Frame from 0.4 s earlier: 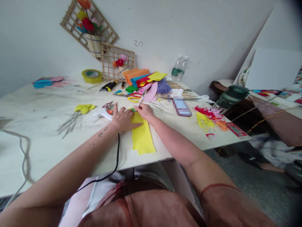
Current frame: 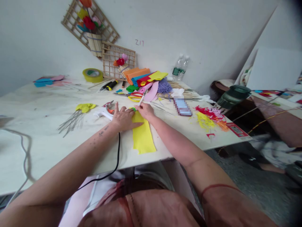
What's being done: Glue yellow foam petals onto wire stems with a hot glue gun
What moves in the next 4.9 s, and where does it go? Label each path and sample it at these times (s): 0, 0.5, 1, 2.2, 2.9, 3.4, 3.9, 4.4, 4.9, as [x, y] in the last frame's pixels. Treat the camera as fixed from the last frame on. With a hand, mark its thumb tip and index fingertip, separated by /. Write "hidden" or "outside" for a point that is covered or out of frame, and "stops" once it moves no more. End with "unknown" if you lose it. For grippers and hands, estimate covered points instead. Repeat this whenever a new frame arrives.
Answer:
left hand: [141, 122]/[136, 113] [141, 122]/[137, 113] [141, 122]/[136, 113] [137, 120]/[134, 112] [138, 120]/[133, 115] [138, 120]/[132, 116] [138, 120]/[133, 115] [134, 117]/[132, 112] [134, 117]/[131, 112]

